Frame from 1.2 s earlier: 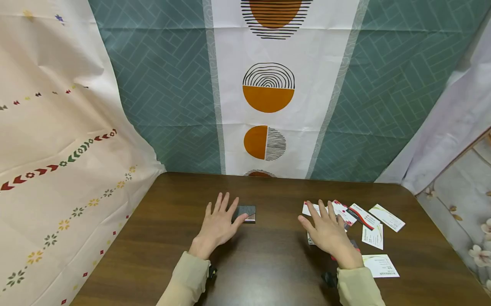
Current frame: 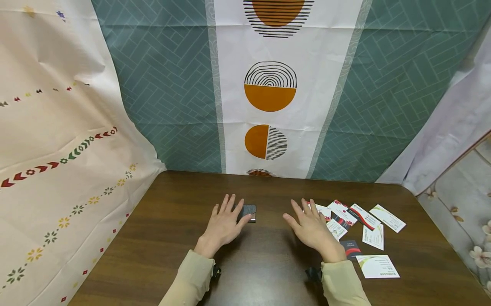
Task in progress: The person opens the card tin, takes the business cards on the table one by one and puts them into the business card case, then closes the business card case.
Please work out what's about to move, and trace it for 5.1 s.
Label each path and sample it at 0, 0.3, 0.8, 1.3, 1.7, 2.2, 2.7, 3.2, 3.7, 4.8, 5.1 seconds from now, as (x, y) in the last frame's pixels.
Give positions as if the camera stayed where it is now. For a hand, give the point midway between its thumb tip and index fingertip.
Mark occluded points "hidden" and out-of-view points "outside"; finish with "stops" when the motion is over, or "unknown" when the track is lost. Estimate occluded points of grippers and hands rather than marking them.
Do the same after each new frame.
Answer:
left hand: (244, 208) (245, 206) (242, 202) (241, 202) (239, 209) (233, 212) (228, 212) (228, 212) (229, 212) (227, 210) (227, 208)
right hand: (286, 208) (280, 207) (268, 205) (260, 203) (254, 203) (248, 210) stops

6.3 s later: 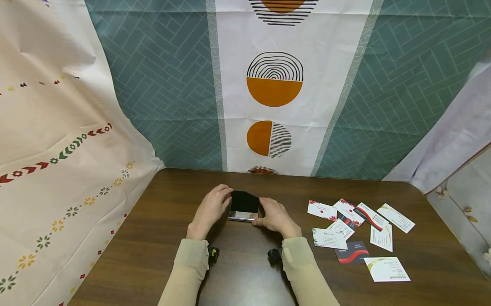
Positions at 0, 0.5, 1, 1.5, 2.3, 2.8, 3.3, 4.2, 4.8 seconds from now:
left hand: (230, 195) (233, 200) (234, 205) (235, 206) (238, 205) unknown

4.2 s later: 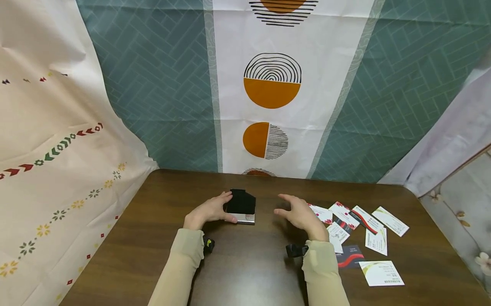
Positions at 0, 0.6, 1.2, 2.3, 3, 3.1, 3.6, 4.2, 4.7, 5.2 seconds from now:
white card with red flowers: (322, 214) (322, 214) (314, 213) (317, 215) (296, 202) (289, 200) (257, 197) (244, 197) (244, 198) (242, 207)
right hand: (275, 204) (300, 199) (311, 209) (319, 213) (299, 199) (293, 197) (260, 194) (248, 193) (248, 194) (246, 201)

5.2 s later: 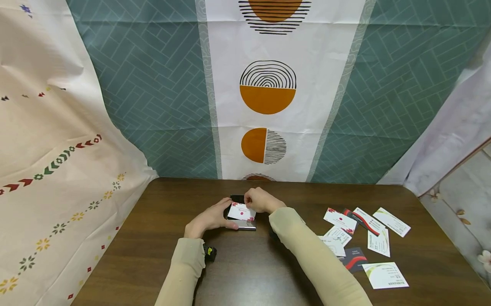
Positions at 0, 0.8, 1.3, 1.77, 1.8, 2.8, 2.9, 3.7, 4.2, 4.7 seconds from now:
dark business card case: (243, 224) (242, 223) (243, 223) (243, 220) (243, 219) (242, 211) hidden hidden hidden (242, 211)
white card with green pattern: (334, 247) (334, 247) (334, 247) (334, 247) (334, 247) (334, 247) (334, 247) (323, 246) (329, 249) (327, 248)
right hand: (246, 207) (242, 214) (241, 216) (239, 212) (239, 211) (299, 219) (305, 223) (326, 245) (331, 244) (332, 240)

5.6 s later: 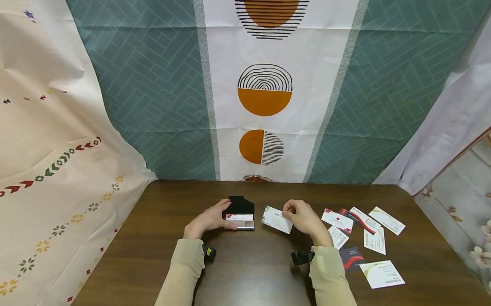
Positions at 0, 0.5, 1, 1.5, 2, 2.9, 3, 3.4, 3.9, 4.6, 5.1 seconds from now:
dark business card case: (240, 212) (239, 213) (240, 213) (242, 224) (243, 224) (237, 207) (237, 208) (237, 209) stops
white card with green pattern: (277, 219) (257, 204) (243, 202) (240, 206) (240, 212) (239, 216) stops
right hand: (281, 214) (260, 199) (246, 197) (242, 201) (242, 205) (241, 212) (241, 212) (240, 214) (240, 213) (246, 208) (264, 204)

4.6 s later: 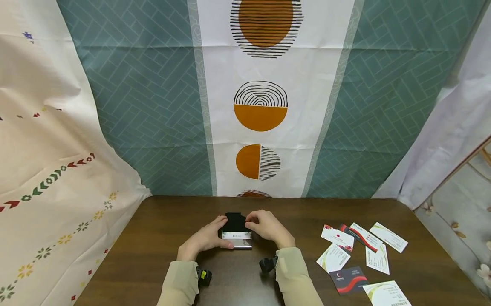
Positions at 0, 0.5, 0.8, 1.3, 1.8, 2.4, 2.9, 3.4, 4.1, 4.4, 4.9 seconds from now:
right hand: (243, 225) (261, 219) (269, 218) (294, 217) (322, 221) (337, 235) (342, 238) (341, 238) (338, 239) (339, 241) (341, 236)

